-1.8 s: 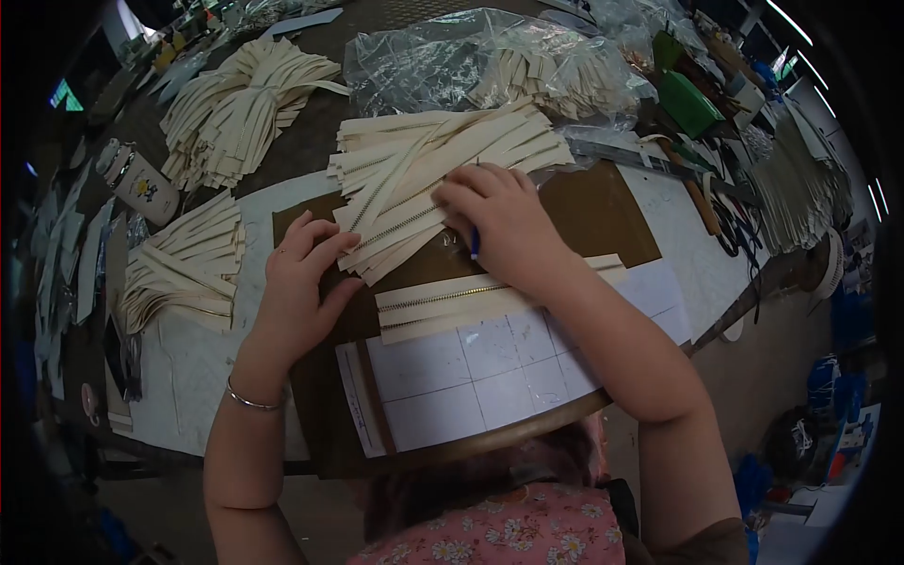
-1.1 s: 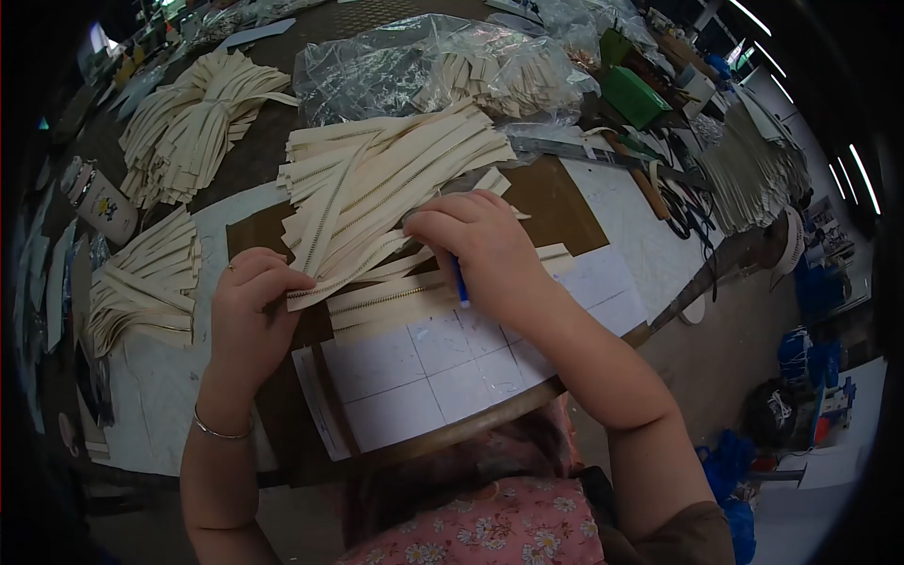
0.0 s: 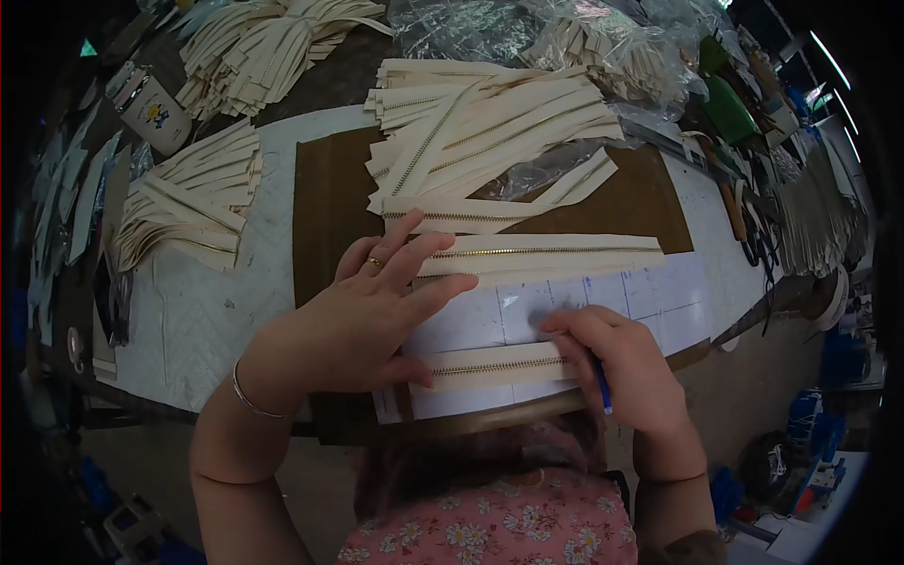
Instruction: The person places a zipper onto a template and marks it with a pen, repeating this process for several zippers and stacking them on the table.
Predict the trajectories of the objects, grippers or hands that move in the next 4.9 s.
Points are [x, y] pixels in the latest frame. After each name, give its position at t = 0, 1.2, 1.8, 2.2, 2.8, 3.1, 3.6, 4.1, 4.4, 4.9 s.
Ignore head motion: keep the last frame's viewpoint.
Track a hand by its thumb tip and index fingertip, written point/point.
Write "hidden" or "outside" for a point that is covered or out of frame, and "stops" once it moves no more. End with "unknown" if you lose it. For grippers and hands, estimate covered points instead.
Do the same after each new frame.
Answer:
blue pen: [602, 383] [690, 329] [682, 336] [698, 353] [686, 364] [700, 370] [679, 332] [640, 270] [600, 251] [631, 340]
cream zipper with gold teeth: [530, 362] [528, 357] [530, 357] [533, 356] [535, 353] [538, 353] [532, 308] [529, 268] stops
cream zipper with gold teeth: [511, 213] [511, 213] [511, 213] [511, 213] [511, 213] [511, 213] [511, 213] [511, 213] [509, 217] [523, 339]
left hand: [418, 375]/[465, 287] [421, 382]/[457, 284] [417, 385]/[450, 282] [415, 383]/[453, 283] [414, 378]/[457, 282] [417, 378]/[456, 295] [402, 292]/[402, 281] [403, 241]/[404, 222] [388, 222]/[386, 217] [429, 350]/[409, 352]
right hand: [568, 341]/[556, 326] [686, 296]/[659, 330] [663, 295]/[647, 317] [687, 313]/[662, 340] [668, 326]/[652, 347] [679, 325]/[667, 332] [645, 307]/[659, 293] [612, 246]/[622, 226] [573, 221]/[568, 195] [613, 330]/[601, 313]

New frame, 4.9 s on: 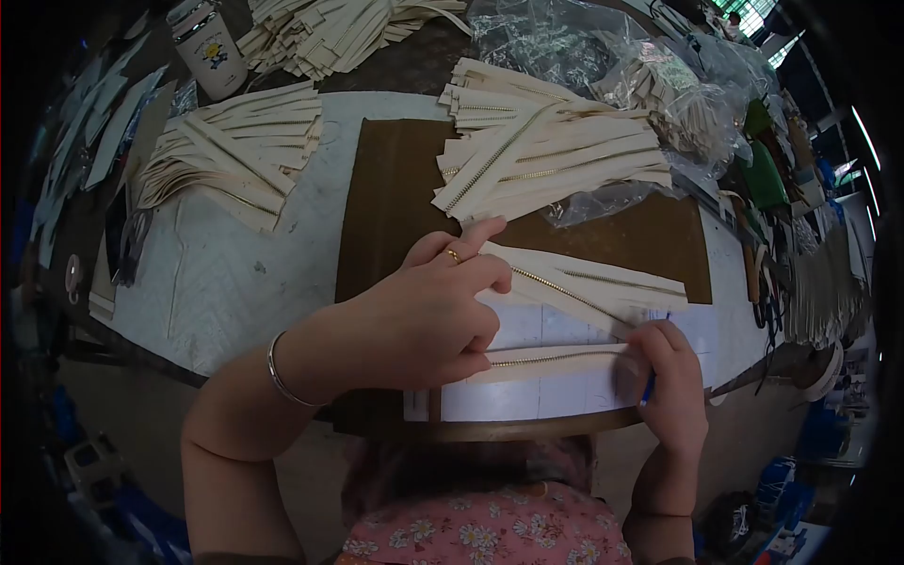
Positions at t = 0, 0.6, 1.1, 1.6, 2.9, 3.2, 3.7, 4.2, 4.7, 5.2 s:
blue pen: [651, 376] [642, 371] [665, 353] [673, 361] [704, 352] [702, 356] [699, 358] [704, 388] [697, 387] [691, 375]
cream zipper with gold teeth: [551, 359] [551, 361] [553, 356] [551, 358] [565, 358] [564, 358] [562, 357] [564, 357] [561, 356] [565, 338]
left hand: [471, 355]/[453, 354] [456, 351]/[459, 307] [459, 354]/[460, 305] [450, 347]/[451, 305] [446, 353]/[452, 300] [433, 352]/[447, 301] [443, 354]/[452, 301] [449, 356]/[451, 300] [447, 355]/[451, 300] [450, 334]/[455, 314]
right hand: [636, 365]/[629, 347] [612, 359]/[612, 347] [648, 313]/[653, 308] [658, 322]/[662, 318] [708, 318]/[681, 348] [702, 321]/[673, 346] [697, 322]/[672, 346] [707, 354]/[678, 383] [689, 350]/[669, 376] [671, 351]/[682, 333]

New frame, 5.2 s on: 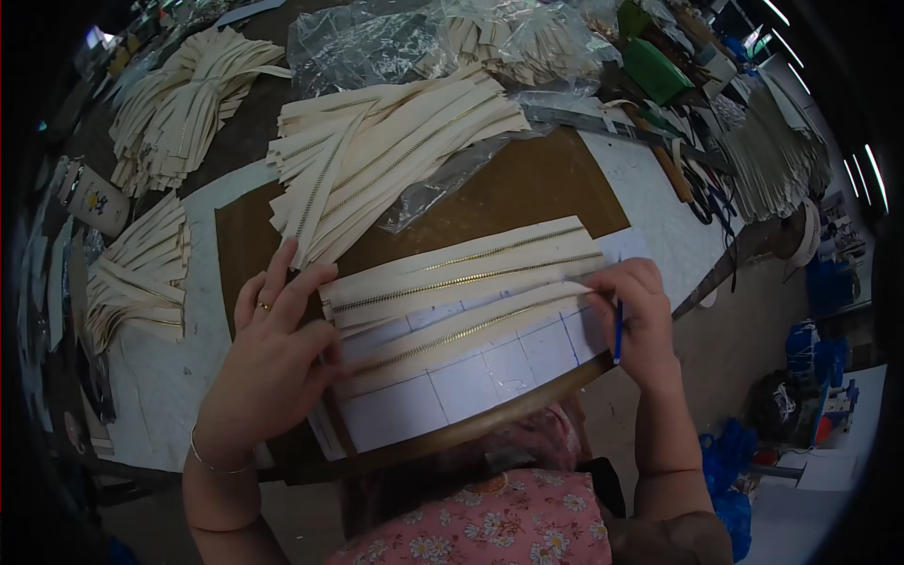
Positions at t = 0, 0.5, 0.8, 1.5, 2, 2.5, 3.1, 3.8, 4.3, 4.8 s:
blue pen: [619, 318] [376, 191] [385, 183] [481, 399] [468, 391] [604, 324] [618, 312] [624, 301] [618, 306] [639, 335]
cream zipper with gold teeth: [476, 326] [473, 274] stops
cream zipper with gold teeth: [332, 158] [332, 168] [338, 178] [441, 372] [429, 373] [466, 362] [477, 354] [481, 352] [488, 352] [489, 351]
left hand: [330, 375]/[319, 358] [293, 266]/[276, 251] [288, 275]/[274, 270] [322, 359]/[338, 326] [348, 391]/[352, 312] [345, 398]/[350, 308] stops
right hand: [587, 301]/[589, 278] [377, 194]/[334, 171] [362, 200]/[338, 187] [442, 374]/[428, 361] [432, 378]/[414, 361] [560, 300]/[558, 291] [588, 282]/[588, 276] [603, 265]/[587, 298] [584, 273]/[576, 297] [619, 299]/[602, 337]

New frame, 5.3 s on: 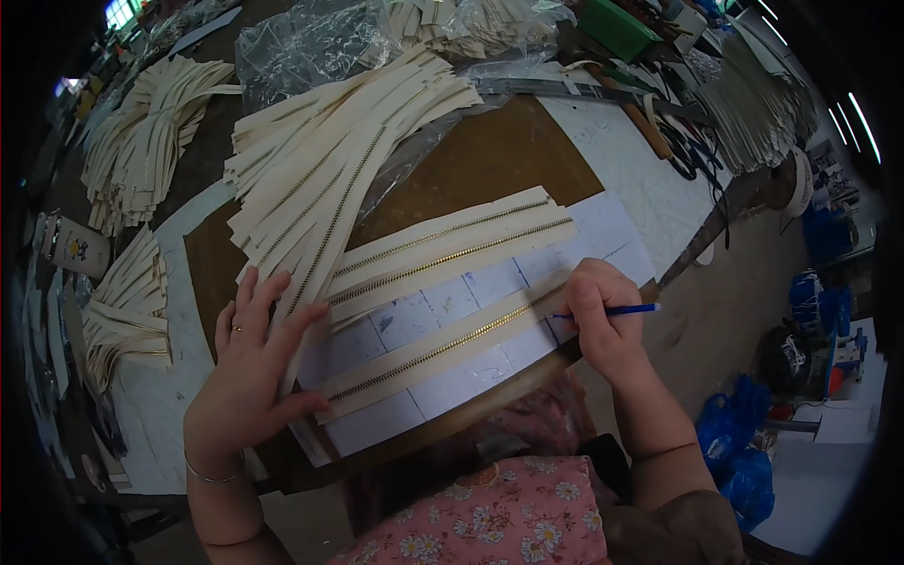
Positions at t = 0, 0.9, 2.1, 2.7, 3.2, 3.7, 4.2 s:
blue pen: [609, 311] [483, 233] hidden [848, 449] [396, 174] [556, 321] [549, 327]
cream zipper with gold teeth: [456, 343] [433, 257] stops
cream zipper with gold teeth: hidden hidden hidden hidden [296, 201] [435, 364] [421, 368]
left hand: [327, 406]/[313, 314] [296, 357]/[260, 320] [308, 355]/[267, 314] [294, 374]/[253, 333] [224, 295]/[205, 286] [306, 392]/[297, 366] [324, 403]/[314, 338]
right hand: [570, 278]/[565, 307] [447, 215]/[410, 188] [225, 406]/[171, 481] [660, 424]/[652, 523] [358, 170]/[347, 163] [517, 309]/[500, 307] [511, 311]/[499, 309]

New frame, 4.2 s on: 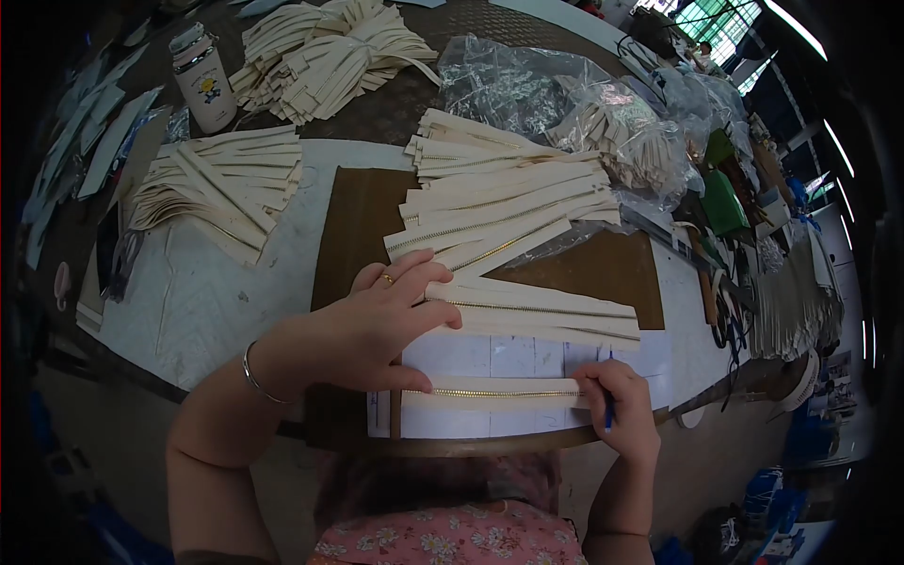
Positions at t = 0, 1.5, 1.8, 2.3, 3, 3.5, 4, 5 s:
blue pen: [607, 404] [657, 381] [649, 382] [645, 382] [657, 403] [647, 404] [643, 406] [563, 298]
cream zipper with gold teeth: [514, 394] [530, 394] [522, 393] [521, 393] [523, 393] [522, 391] [522, 394] [535, 324]
left hand: [416, 385]/[451, 331] [409, 395]/[446, 330] [408, 394]/[446, 330] [406, 394]/[444, 330] [410, 393]/[445, 330] [406, 394]/[444, 326] [412, 395]/[444, 329] [420, 313]/[432, 293]
right hand: [586, 383]/[580, 378] [657, 360]/[641, 362] [644, 350]/[622, 380] [635, 350]/[618, 376] [652, 369]/[629, 396] [637, 371]/[620, 399] [633, 373]/[621, 399] [543, 264]/[531, 236]

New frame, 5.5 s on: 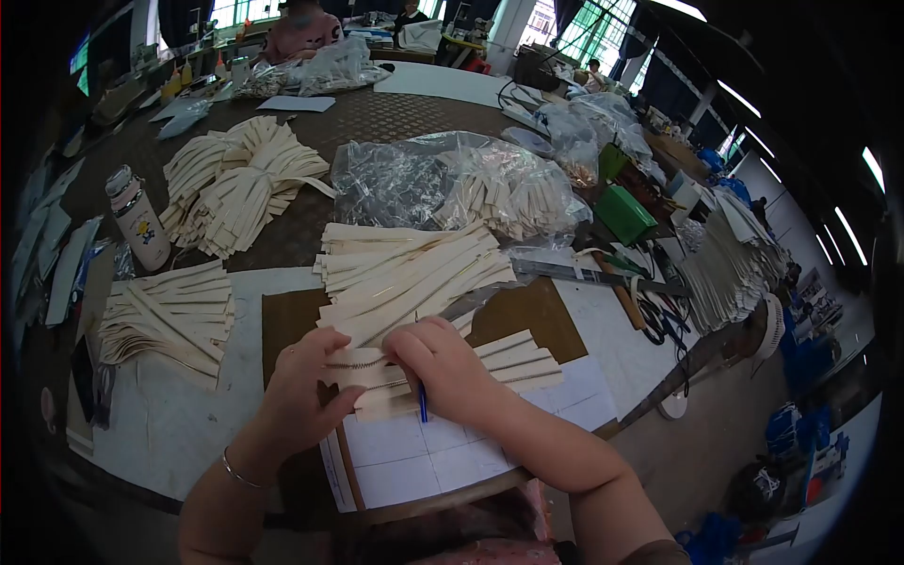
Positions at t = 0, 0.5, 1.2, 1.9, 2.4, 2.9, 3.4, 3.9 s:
blue pen: [422, 397] [483, 475] [496, 457] [496, 459] [557, 424] [576, 410] [563, 405] [565, 408]
cream zipper with gold teeth: [403, 356] [442, 457] [449, 445] [454, 449] [462, 446] stops
left hand: [353, 403]/[345, 360] [369, 432]/[377, 398] [356, 455]/[368, 382] [360, 465]/[373, 390] [359, 468]/[369, 391] stops
right hand: [398, 371]/[391, 354] [458, 459]/[438, 439] [455, 444]/[449, 430] [460, 447]/[454, 432] [530, 401]/[537, 395] [555, 385]/[559, 384] [542, 383]/[534, 413] [547, 385]/[539, 415]

